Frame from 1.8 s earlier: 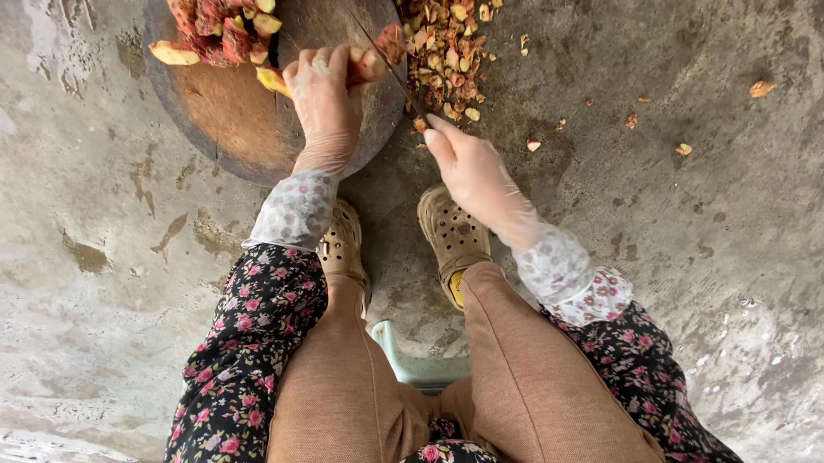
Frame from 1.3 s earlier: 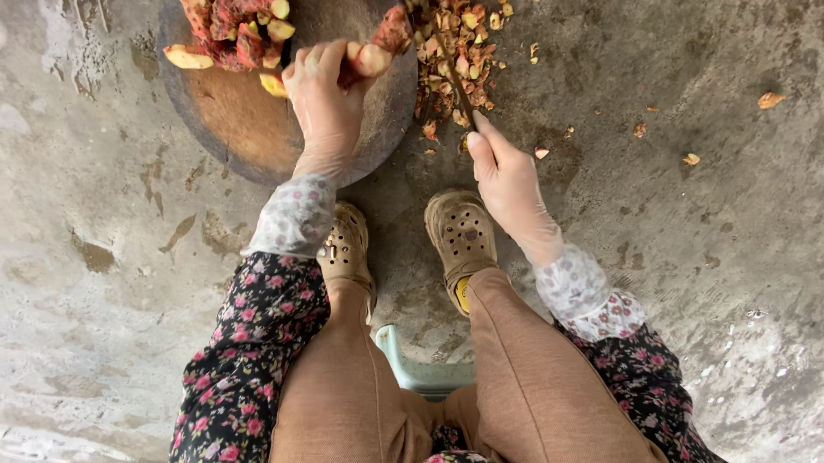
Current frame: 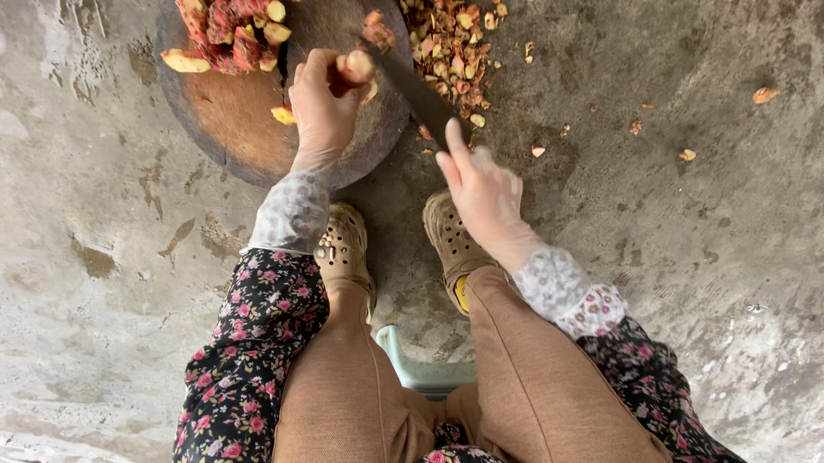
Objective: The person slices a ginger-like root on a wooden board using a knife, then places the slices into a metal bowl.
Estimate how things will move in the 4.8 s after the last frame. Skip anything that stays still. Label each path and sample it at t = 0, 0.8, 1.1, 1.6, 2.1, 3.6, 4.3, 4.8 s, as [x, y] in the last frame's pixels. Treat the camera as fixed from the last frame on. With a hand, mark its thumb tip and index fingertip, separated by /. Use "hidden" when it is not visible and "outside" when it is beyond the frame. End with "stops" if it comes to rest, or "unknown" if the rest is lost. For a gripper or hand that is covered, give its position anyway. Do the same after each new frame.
large knife with wooden handle: [422, 100] [451, 94] [469, 109] [466, 120] [467, 115] [568, 16] [464, 101] [440, 94]
branched red galangal root: [353, 69] [389, 110] [414, 119] [403, 116] [403, 115] [385, 96] [393, 91] [397, 87]
left hand: [367, 82]/[341, 60] [395, 101]/[379, 81] [421, 106]/[416, 90] [411, 85]/[408, 79] [406, 85]/[405, 80] [394, 79]/[383, 53] [404, 94]/[382, 54] [399, 101]/[388, 70]
right hand: [445, 156]/[456, 123] [468, 155]/[476, 129] [477, 160]/[489, 132] [484, 178]/[491, 148] [495, 175]/[502, 143] [560, 100]/[595, 43] [491, 170]/[498, 139] [459, 150]/[465, 126]

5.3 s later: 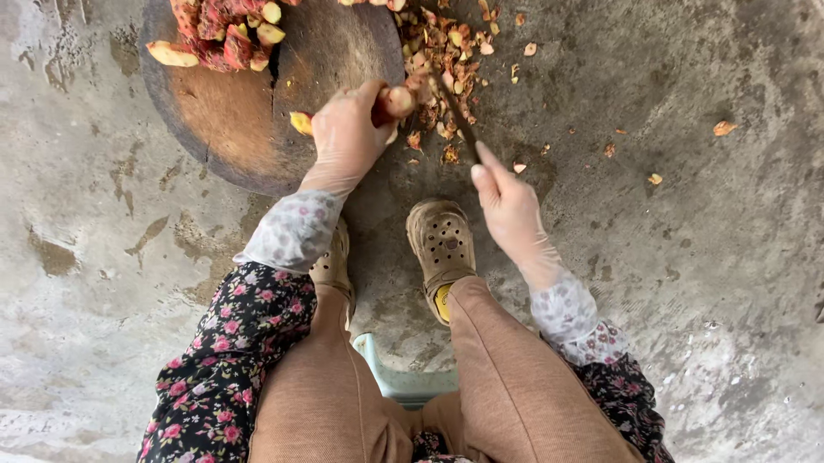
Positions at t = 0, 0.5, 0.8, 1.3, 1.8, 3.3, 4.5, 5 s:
large knife with wooden handle: [460, 118] [435, 109] [488, 129] [435, 113] [670, 19] [479, 124] [430, 118] [477, 149]
branched red galangal root: [393, 103] [395, 109] [392, 117] [384, 113] [359, 117] [426, 178] [389, 135] [362, 138]
left hand: [394, 121]/[381, 87] [388, 126]/[384, 105] [399, 133]/[388, 101] [389, 128]/[390, 100] [372, 115]/[348, 87] [430, 171]/[419, 133] [391, 96]/[410, 113] [355, 110]/[384, 126]
right hand: [476, 170]/[482, 145] [450, 159]/[463, 129] [485, 138]/[481, 125] [454, 157]/[460, 135] [669, 63]/[620, 103] [471, 133]/[472, 110] [455, 181]/[464, 145] [478, 151]/[473, 144]

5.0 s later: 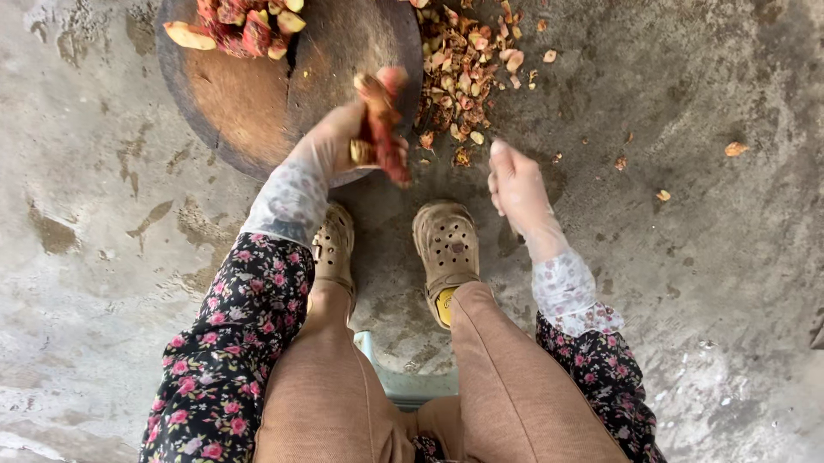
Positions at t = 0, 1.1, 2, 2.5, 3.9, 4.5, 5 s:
large knife with wooden handle: [496, 144] [430, 121] [487, 123] [427, 127] [416, 64] stops
branched red galangal root: [381, 122] [356, 113] [331, 88] [296, 67] [286, 11] [282, 46] [282, 46]
small yellowish root scrap: [663, 195] [663, 195] [663, 195] [663, 195] [663, 195] [688, 180] hidden
left hand: [377, 93]/[404, 112] [351, 93]/[358, 109] [342, 108]/[337, 96] [317, 97]/[294, 78] [296, 59]/[256, 26] [277, 88]/[248, 64] [323, 91]/[309, 78]
right hand: [497, 146]/[491, 140] [449, 162]/[461, 140] [499, 156]/[489, 156] [453, 178]/[465, 133] [431, 129]/[438, 90] [678, 188]/[695, 179] [543, 152]/[565, 136]

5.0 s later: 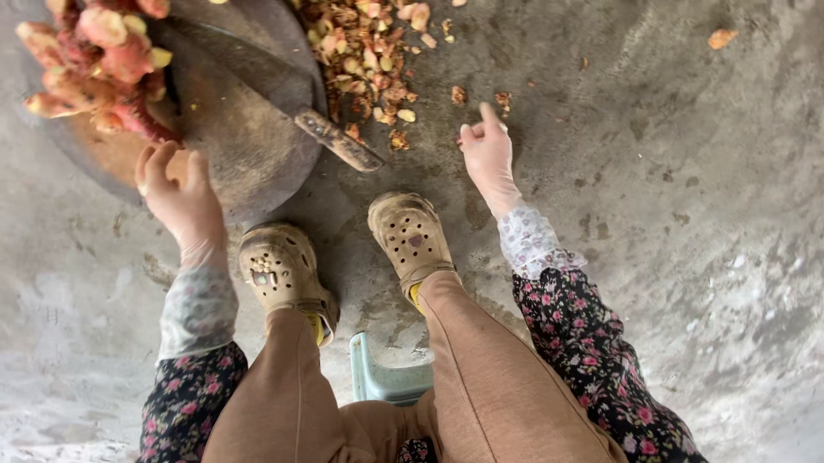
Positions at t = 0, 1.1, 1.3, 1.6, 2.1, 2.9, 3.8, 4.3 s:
large knife with wooden handle: [277, 100] [424, 80] [424, 77] [421, 73] [410, 68] [408, 47] [432, 34] [362, 113]
left hand: [196, 155]/[177, 146] [306, 151]/[245, 104] [326, 158]/[296, 119] [333, 141]/[306, 101] [338, 140]/[303, 105] [299, 198]/[264, 163] [387, 190]/[371, 146] [309, 142]/[315, 131]
right hand: [463, 127]/[483, 100] [444, 192]/[452, 160] [444, 190]/[451, 157] [439, 187]/[445, 154] [436, 184]/[444, 149] [437, 172]/[441, 138] [452, 168]/[456, 129] [417, 198]/[414, 163]

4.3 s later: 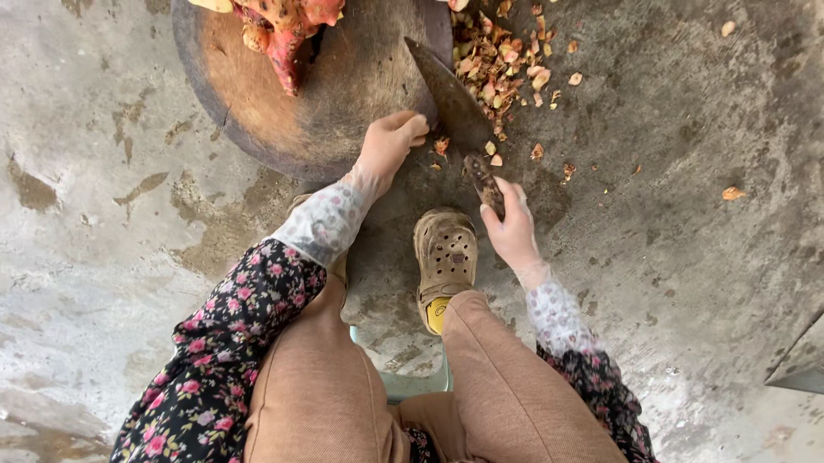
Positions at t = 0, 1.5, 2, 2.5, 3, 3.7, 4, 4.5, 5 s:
large knife with wooden handle: [460, 116] outside stops
branched red galangal root: [285, 28] [285, 28] outside outside outside outside outside outside outside
bunch of red galangal roots: [225, 2] [225, 2] outside outside outside outside outside outside outside
small red galangal piece: hidden outside outside outside outside [405, 4] stops
left hand: [424, 112]/[424, 108] [322, 90]/[226, 30] [288, 36]/outside [271, 14]/outside [266, 9]/outside [268, 6]/outside [265, 5]/outside outside outside
right hand: [482, 204]/[496, 173] [438, 18]/outside [383, 66]/[376, 35] [327, 52]/[322, 8] outside [300, 155]/[271, 101] [361, 120]/[387, 56] [287, 23]/outside [316, 80]/[327, 96]

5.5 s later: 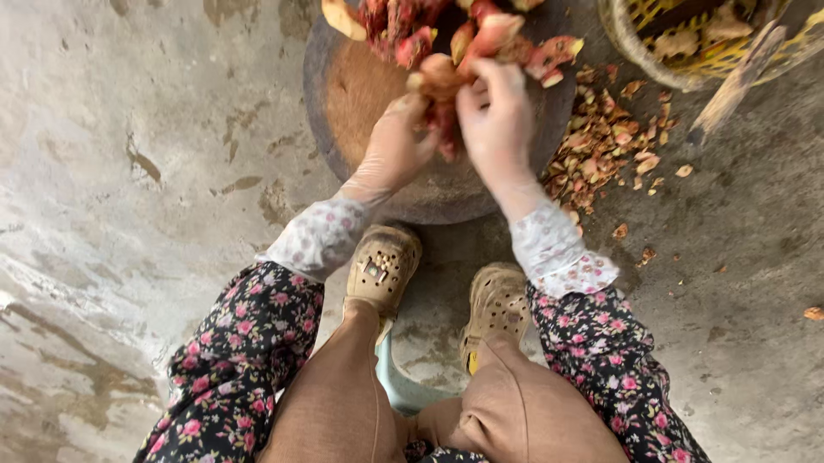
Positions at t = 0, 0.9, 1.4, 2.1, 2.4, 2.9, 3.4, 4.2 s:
branched red galangal root: [451, 77] [439, 93] stops
left hand: [431, 120]/[428, 88] [313, 104]/[275, 73] [441, 146]/[480, 120] [453, 178]/[465, 140] [425, 191]/[448, 171] [671, 363]/[722, 288] [342, 204]/[308, 132] [442, 375]/[390, 320]
right hand: [467, 84]/[473, 61] [485, 167]/[505, 122] [543, 136]/[569, 97] [491, 230]/[483, 203] [565, 232]/[557, 230] [536, 170]/[424, 164] [416, 156]/[353, 143] [566, 389]/[529, 357]

